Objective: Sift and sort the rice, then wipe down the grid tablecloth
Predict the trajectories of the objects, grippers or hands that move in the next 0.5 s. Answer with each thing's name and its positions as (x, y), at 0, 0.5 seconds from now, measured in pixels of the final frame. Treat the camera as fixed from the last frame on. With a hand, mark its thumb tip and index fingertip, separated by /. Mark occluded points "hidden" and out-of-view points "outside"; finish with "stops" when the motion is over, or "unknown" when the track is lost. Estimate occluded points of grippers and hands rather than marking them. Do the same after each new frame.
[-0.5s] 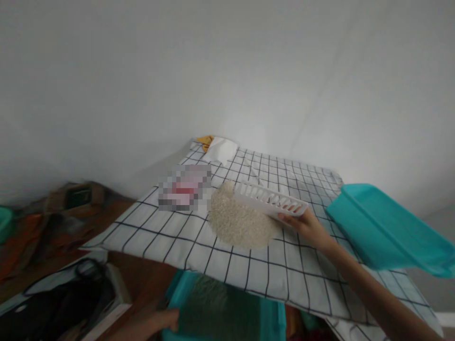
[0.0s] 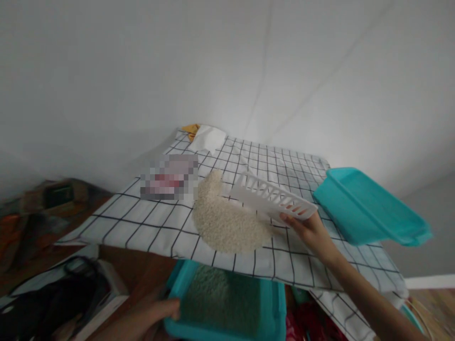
white slotted plastic tray: (273, 198) (310, 232)
right hand: (281, 214)/(274, 215) (317, 251)/(309, 252)

